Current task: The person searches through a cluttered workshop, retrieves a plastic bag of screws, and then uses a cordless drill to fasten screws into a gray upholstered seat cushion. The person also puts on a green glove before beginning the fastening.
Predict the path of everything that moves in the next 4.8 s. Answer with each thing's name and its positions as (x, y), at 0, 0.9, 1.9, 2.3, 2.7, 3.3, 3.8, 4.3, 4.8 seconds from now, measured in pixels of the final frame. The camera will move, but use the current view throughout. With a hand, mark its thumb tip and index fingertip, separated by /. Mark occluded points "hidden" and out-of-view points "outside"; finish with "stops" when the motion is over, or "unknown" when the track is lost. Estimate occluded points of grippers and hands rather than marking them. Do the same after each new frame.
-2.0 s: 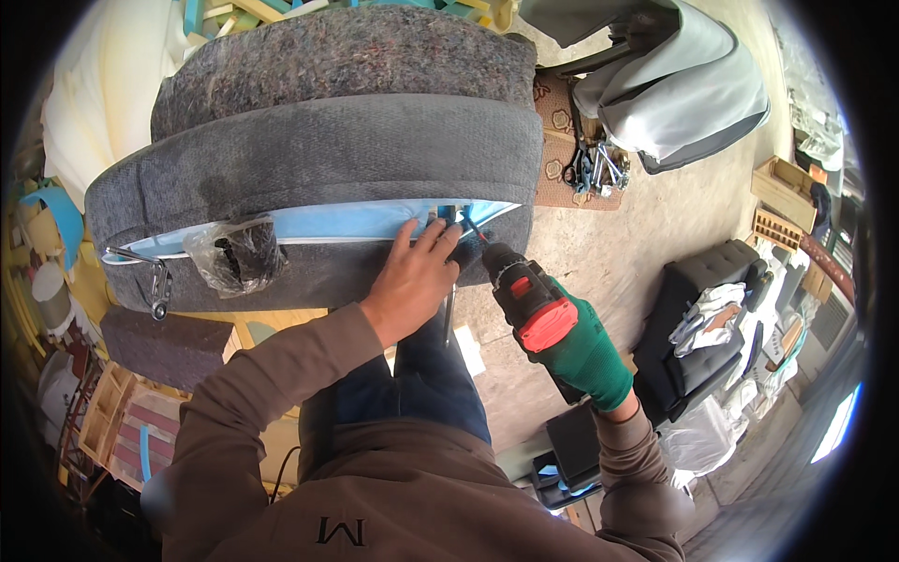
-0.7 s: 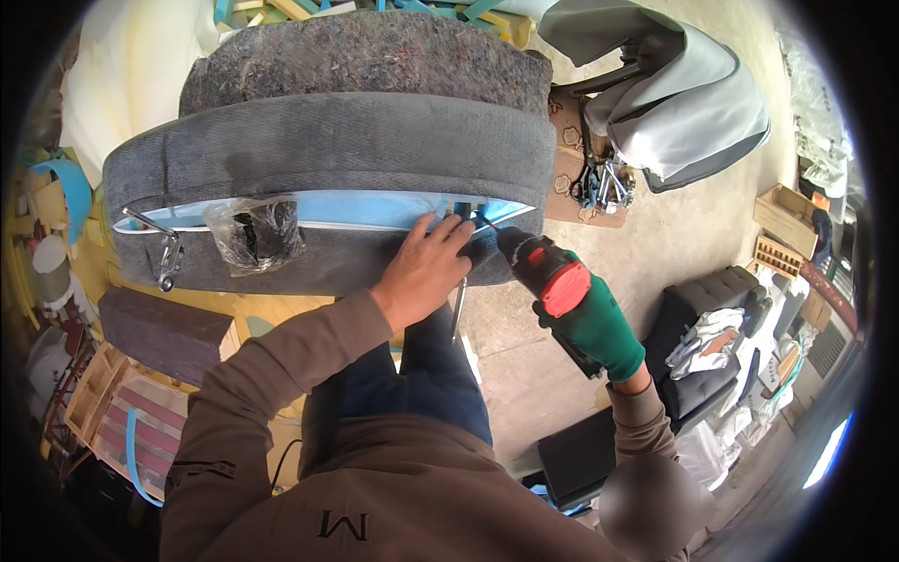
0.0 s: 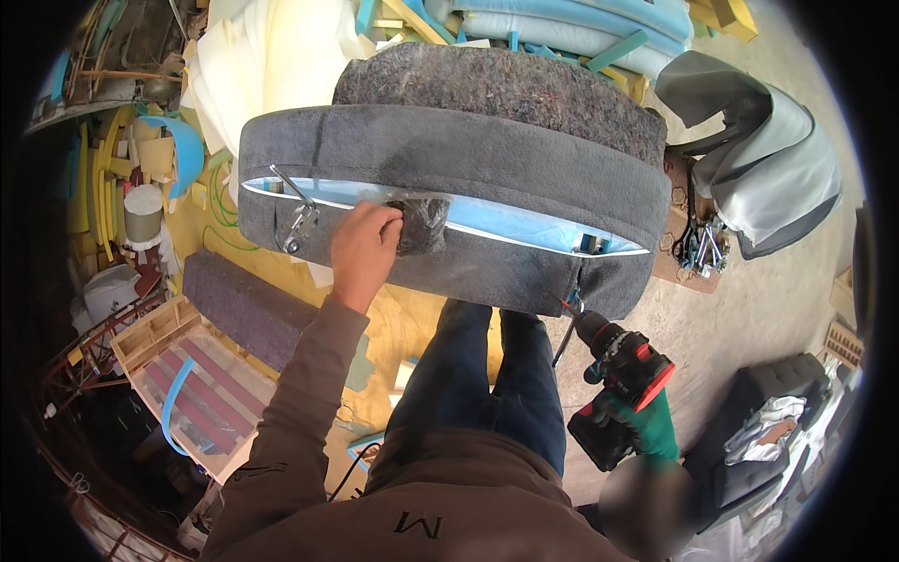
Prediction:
red and black cordless drill: (627, 364) (598, 379) (614, 390) (621, 350) (611, 335) (598, 323) (603, 310) (601, 299) (650, 340)
small dark screw: hidden (510, 275) (552, 274) (589, 251) (583, 251) hidden hidden hidden hidden
left hand: (394, 221)/(392, 213) (492, 254)/(500, 253) (537, 253)/(540, 257) (551, 272)/(564, 250) (551, 270)/(561, 248) (553, 273)/(562, 255) (554, 272)/(560, 260) (553, 269)/(564, 254) (392, 222)/(389, 211)
right hand: (603, 404)/(602, 362) (559, 419)/(568, 376) (570, 420)/(580, 384) (597, 375)/(607, 341) (587, 362)/(601, 326) (581, 358)/(606, 312) (593, 344)/(613, 296) (599, 330)/(616, 286) (622, 385)/(641, 330)

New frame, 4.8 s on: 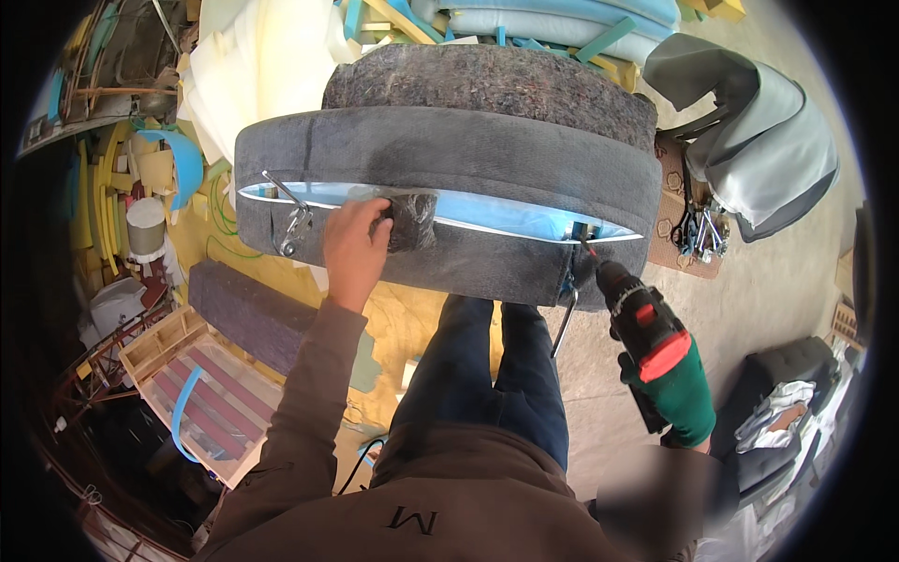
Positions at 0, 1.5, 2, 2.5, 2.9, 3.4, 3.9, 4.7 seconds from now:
red and black cordless drill: (646, 326) (620, 412) (642, 405) (638, 396) (620, 380) (619, 377) (604, 354) (605, 345)
small dark screw: hidden (543, 311) (571, 317) (592, 293) (582, 280) (582, 277) hidden hidden
left hand: (383, 220)/(380, 210) (541, 301)/(540, 312) (571, 299)/(573, 297) (576, 251)/(589, 253) (589, 257)/(589, 256) (587, 244)/(605, 240) (591, 249)/(606, 236) (595, 244)/(612, 231)
right hand: (619, 373)/(637, 316) (584, 442)/(594, 401) (613, 442)/(614, 407) (606, 418)/(612, 388) (588, 406)/(594, 378) (587, 403)/(591, 380) (577, 378)/(600, 344) (575, 369)/(595, 341)

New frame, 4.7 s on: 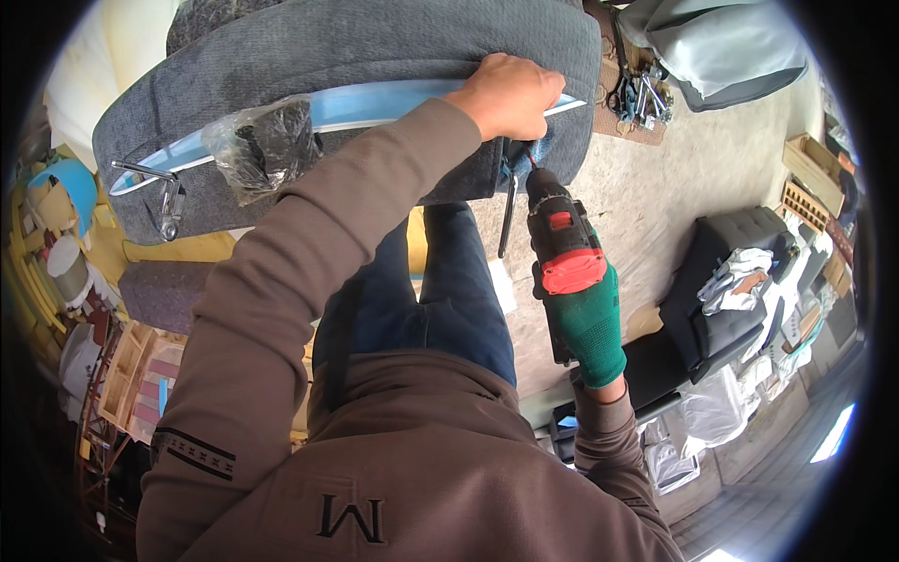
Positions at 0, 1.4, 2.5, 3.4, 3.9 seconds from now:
red and black cordless drill: (563, 237) (567, 207) (605, 266) (600, 295) (591, 313)
left hand: (525, 116)/(545, 100) (533, 125)/(535, 112) (257, 141)/(251, 144) (402, 187)/(408, 181) (463, 201)/(466, 204)
right hand: (532, 271)/(549, 234) (571, 240)/(585, 182) (575, 315)/(570, 278) (567, 346)/(560, 299) (556, 362)/(554, 309)

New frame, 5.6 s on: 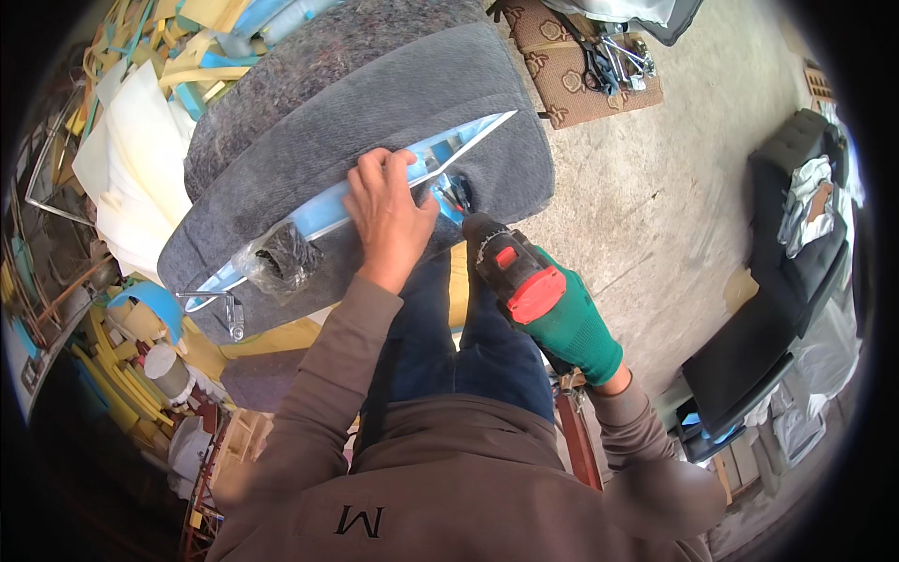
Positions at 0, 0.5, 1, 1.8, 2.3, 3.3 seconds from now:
red and black cordless drill: (514, 273) (470, 294) (470, 280) (569, 271) (523, 300) (364, 365)
left hand: (425, 195)/(410, 160) (427, 198)/(414, 159) (430, 201)/(418, 161) (436, 198)/(415, 167) (298, 296)/(293, 293) (267, 286)/(273, 277)
right hand: (503, 309)/(501, 260) (495, 311)/(491, 247) (482, 310)/(485, 262) (557, 316)/(549, 259) (515, 356)/(492, 316) (352, 404)/(343, 366)

